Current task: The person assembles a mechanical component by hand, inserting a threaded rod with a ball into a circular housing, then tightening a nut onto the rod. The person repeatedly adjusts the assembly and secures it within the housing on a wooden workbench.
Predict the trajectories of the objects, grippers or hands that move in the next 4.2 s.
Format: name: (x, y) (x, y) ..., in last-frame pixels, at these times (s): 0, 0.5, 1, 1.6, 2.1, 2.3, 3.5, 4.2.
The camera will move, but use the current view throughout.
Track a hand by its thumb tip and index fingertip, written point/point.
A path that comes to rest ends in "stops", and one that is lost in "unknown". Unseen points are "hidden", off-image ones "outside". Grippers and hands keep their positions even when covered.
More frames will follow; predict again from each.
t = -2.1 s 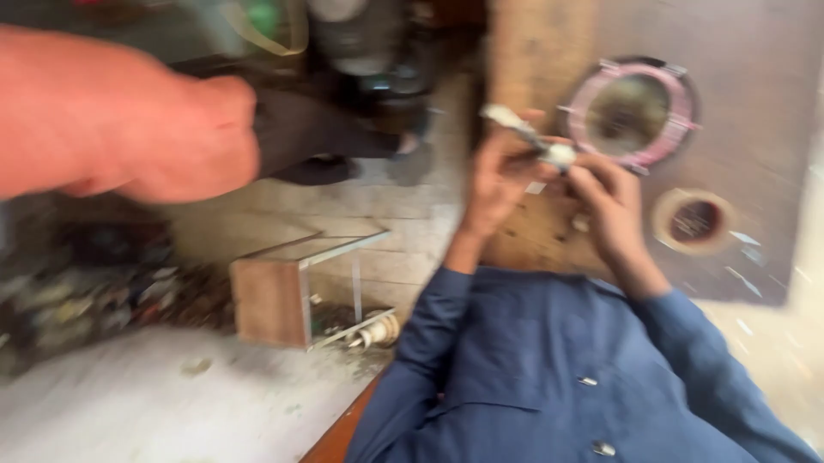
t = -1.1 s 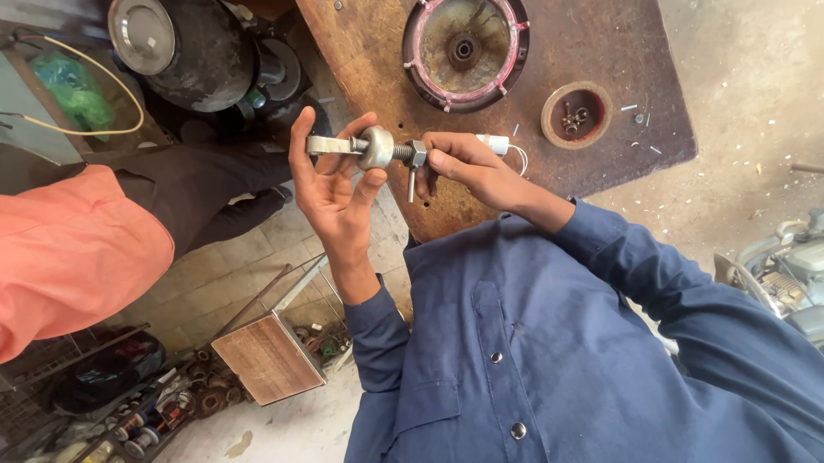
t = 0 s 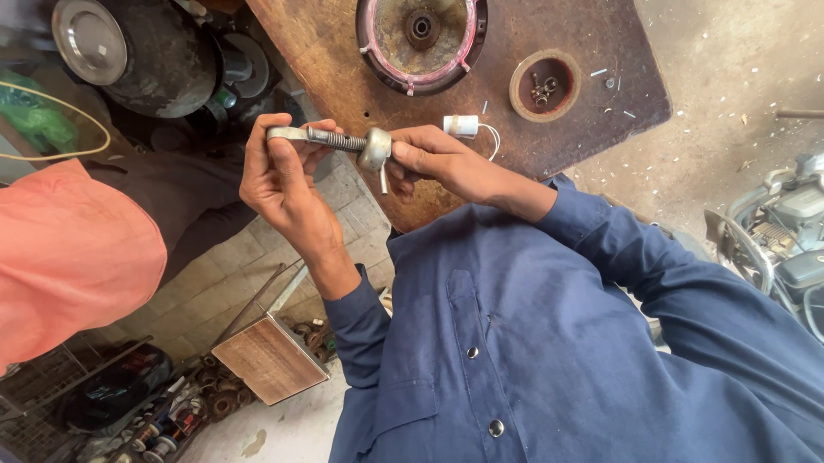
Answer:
threaded steel rod: (354, 144) (355, 140) (351, 148) (345, 147) (340, 150) (348, 154) (387, 154) (336, 152)
flat metal key with ring end: (288, 132) (292, 126) (286, 117) (277, 120) (283, 133) (289, 138) (325, 136) (269, 150)
round metal collar: (375, 149) (375, 146) (351, 149) (347, 149) (357, 158) (362, 162) (376, 149) (312, 151)
hex nut with pin handle: (385, 158) (385, 157) (363, 157) (360, 156) (368, 164) (372, 170) (403, 160) (353, 154)
left hand: (275, 137)/(288, 114) (278, 125)/(292, 108) (267, 118)/(287, 104) (258, 122)/(278, 108) (287, 128)/(284, 113) (298, 130)/(294, 118) (338, 127)/(335, 121) (271, 142)/(273, 129)
right hand: (394, 146)/(381, 173) (395, 144)/(388, 175) (393, 143)/(373, 188) (394, 144)/(367, 188) (384, 165)/(370, 188) (384, 165)/(371, 188) (411, 111)/(373, 164) (382, 173)/(365, 146)

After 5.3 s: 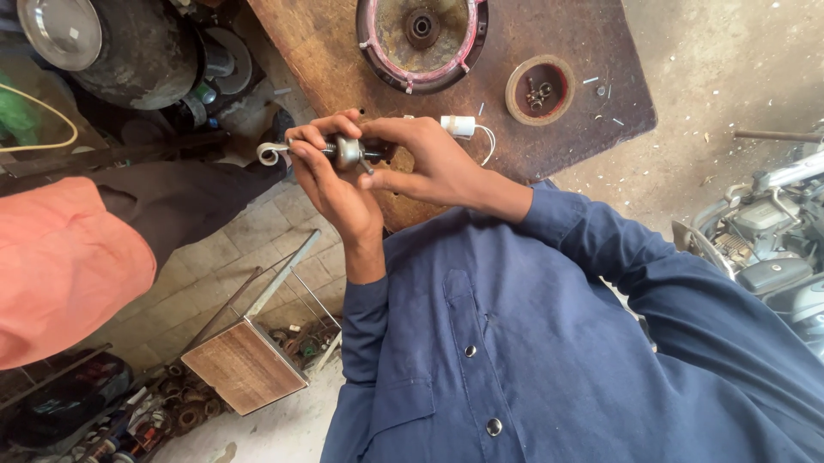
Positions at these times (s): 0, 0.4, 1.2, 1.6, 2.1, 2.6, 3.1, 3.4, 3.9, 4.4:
threaded steel rod: (342, 152) (337, 152) (370, 159) (370, 146) (367, 145) (384, 143) (380, 149) (382, 148) (380, 142) (382, 78)
flat metal key with ring end: (273, 152) (274, 149) (298, 128) (307, 127) (307, 123) (309, 144) (308, 140) (308, 140) (315, 140) (331, 61)
round metal collar: (346, 153) (346, 154) (373, 158) (373, 142) (365, 143) (325, 134) (346, 142) (347, 142) (359, 138) (388, 80)
hex nut with pin handle: (363, 154) (364, 157) (384, 167) (382, 151) (380, 150) (398, 145) (392, 154) (393, 151) (396, 146) hidden
left hand: (287, 146)/(320, 146) (292, 143)/(324, 145) (312, 137)/(345, 144) (354, 152)/(361, 116) (368, 163)/(300, 91) (357, 155)/(267, 101) (317, 155)/(315, 100) (309, 146)/(325, 117) (321, 130)/(336, 122) (353, 52)/(357, 47)
right hand: (361, 192)/(354, 133) (368, 174)/(363, 154) (382, 119)/(366, 160) (389, 118)/(374, 163) (389, 115)/(377, 163) (396, 112)/(404, 159) (396, 118)/(395, 153) (395, 112)/(390, 152) (392, 118)/(386, 161) (475, 84)/(449, 84)

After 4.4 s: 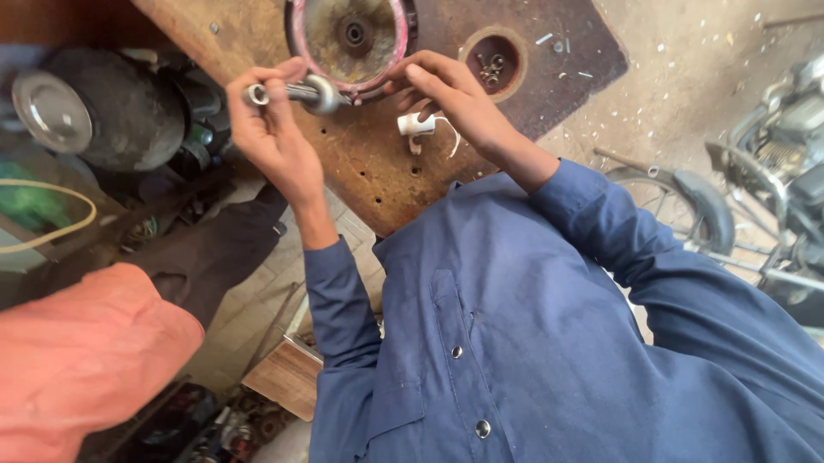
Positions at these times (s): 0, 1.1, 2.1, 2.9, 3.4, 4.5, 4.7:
threaded steel rod: (315, 95) (313, 51) (313, 50) (367, 134) (367, 150) (346, 138) (350, 139)
flat metal key with ring end: (260, 94) (280, 59) (270, 58) (309, 142) (271, 153) (238, 185) (248, 187)
round metal collar: (322, 95) (318, 51) (317, 50) (393, 137) hidden (361, 132) (360, 132)
left hand: (277, 80)/(282, 72) (294, 45)/(293, 39) (276, 44)/(279, 42) (319, 155)/(308, 119) (276, 180)/(274, 151) (292, 183)/(285, 160) (307, 182)/(302, 160)
right hand: (413, 73)/(392, 77) (468, 57)/(451, 65) (457, 62)/(443, 67) (345, 158)/(335, 115) (357, 175)/(379, 149) (368, 177)/(335, 100) (368, 180)/(339, 100)

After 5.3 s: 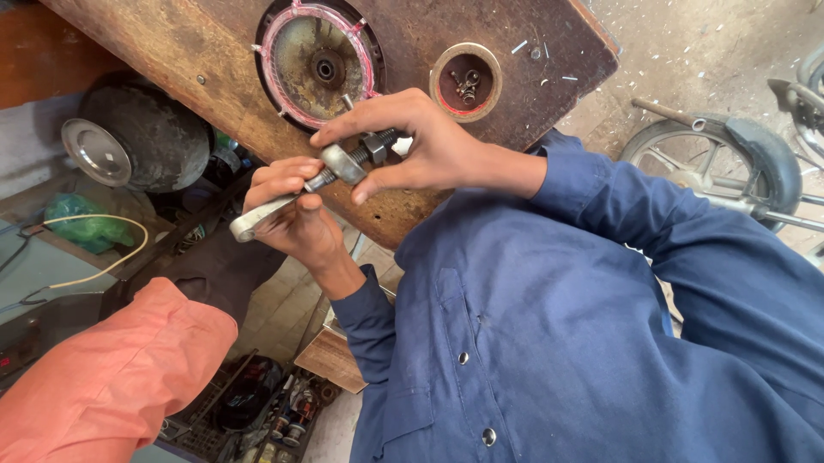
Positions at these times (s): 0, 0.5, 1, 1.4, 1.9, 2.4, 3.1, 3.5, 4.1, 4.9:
threaded steel rod: (350, 161) (369, 143) (361, 155) (353, 164) (365, 113) (367, 104) (477, 33) (451, 32) (401, 60) (402, 100)
flat metal key with ring end: (263, 215) (219, 247) (323, 183) (319, 195) (287, 232) (365, 163) (437, 80) (411, 93) (383, 136) (380, 150)
round metal collar: (342, 165) (373, 137) (367, 150) (359, 158) (300, 192) (362, 121) (427, 47) (414, 64) (388, 110) (381, 125)
hex nut with pin handle: (372, 149) (395, 128) (390, 137) (383, 146) (395, 119) (377, 119) (464, 54) (443, 50) (392, 82) (385, 120)
left hand: (308, 203)/(288, 182) (166, 303)/(199, 252) (379, 193)/(311, 132) (372, 183)/(321, 140) (325, 197)/(288, 170) (392, 150)/(388, 142) (423, 70)/(400, 37) (436, 85)/(398, 65) (414, 118)/(376, 108) (408, 136)/(366, 108)
right hand: (362, 207)/(324, 139) (389, 175)/(346, 120) (389, 187)/(346, 130) (388, 196)/(335, 140) (391, 109)/(357, 106) (383, 120)/(364, 97) (465, 77)/(466, 31) (441, 72)/(443, 37) (399, 98)/(387, 68) (399, 135)/(389, 104)

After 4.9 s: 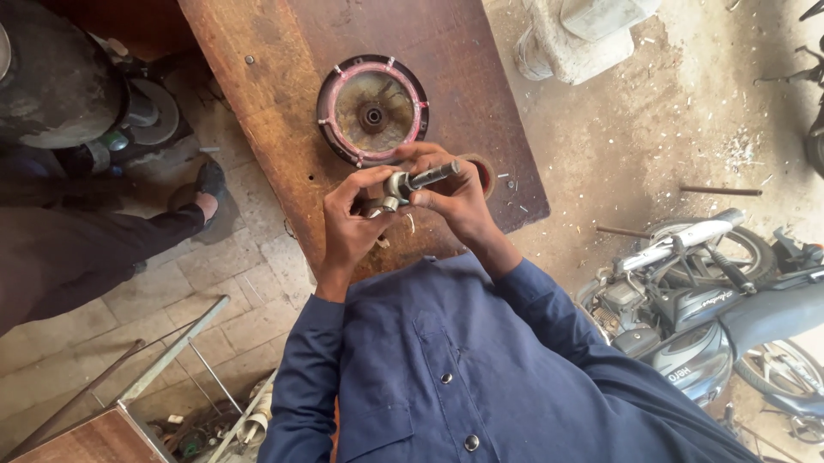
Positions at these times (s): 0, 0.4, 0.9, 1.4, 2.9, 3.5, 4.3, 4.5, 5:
threaded steel rod: (429, 177) (442, 161) (414, 169) (341, 218) (371, 198) (368, 196) (374, 200) stops
flat metal key with ring end: (380, 207) (384, 195) (313, 159) (299, 156) (320, 189) (309, 187) (360, 194) (366, 194) (379, 199)
hex nut with pin handle: (407, 185) (418, 171) (399, 183) hidden hidden hidden hidden hidden hidden
left hand: (407, 207)/(389, 172) (405, 198)/(388, 160) (305, 142)/(320, 120) (285, 133)/(303, 110) (344, 188)/(342, 180) (332, 184)/(336, 178) (366, 200)/(360, 186) (366, 201)/(362, 187) (369, 205)/(369, 189)
right hand: (414, 200)/(415, 176) (431, 179)/(428, 157) (403, 191)/(399, 170) (343, 242)/(342, 207) (369, 207)/(375, 193) (368, 209)/(371, 190) (391, 205)/(389, 186) (390, 199)/(389, 186) (388, 188)/(388, 176)

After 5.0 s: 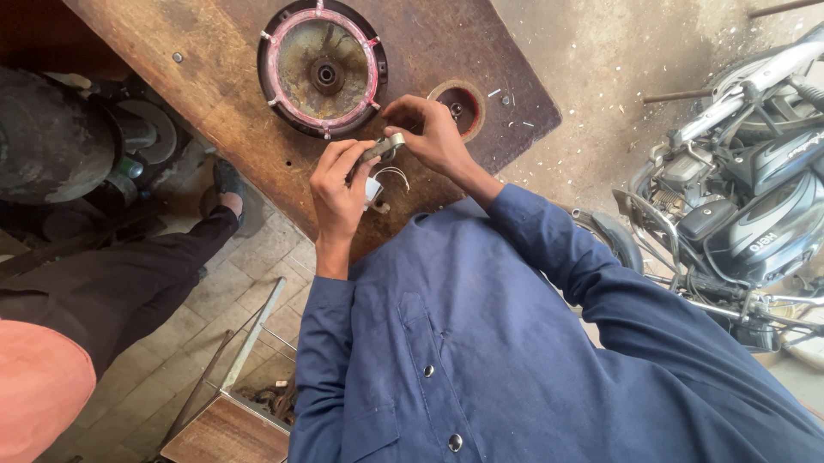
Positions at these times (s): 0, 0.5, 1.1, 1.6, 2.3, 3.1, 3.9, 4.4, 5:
threaded steel rod: (382, 150) (361, 155) (347, 147) (356, 143) (365, 144) (349, 140) stops
flat metal key with ring end: (380, 148) (337, 144) (287, 140) (285, 136) (302, 135) (270, 133) stops
hex nut with pin handle: hidden (371, 154) (362, 146) (370, 142) (382, 143) (359, 139) (360, 135) (356, 138) (350, 139)
left hand: (372, 157)/(367, 140) (346, 151)/(335, 142) (315, 149)/(312, 144) (320, 147)/(319, 139) (329, 144)/(330, 136) (306, 141)/(310, 134) stops
right hand: (388, 131)/(385, 118) (375, 148)/(371, 119) (392, 190)/(349, 169) (386, 172)/(371, 117) (412, 115)/(394, 186) (416, 189)/(390, 174) (423, 169)/(354, 100) (422, 181)/(348, 119) (420, 190)/(347, 122)

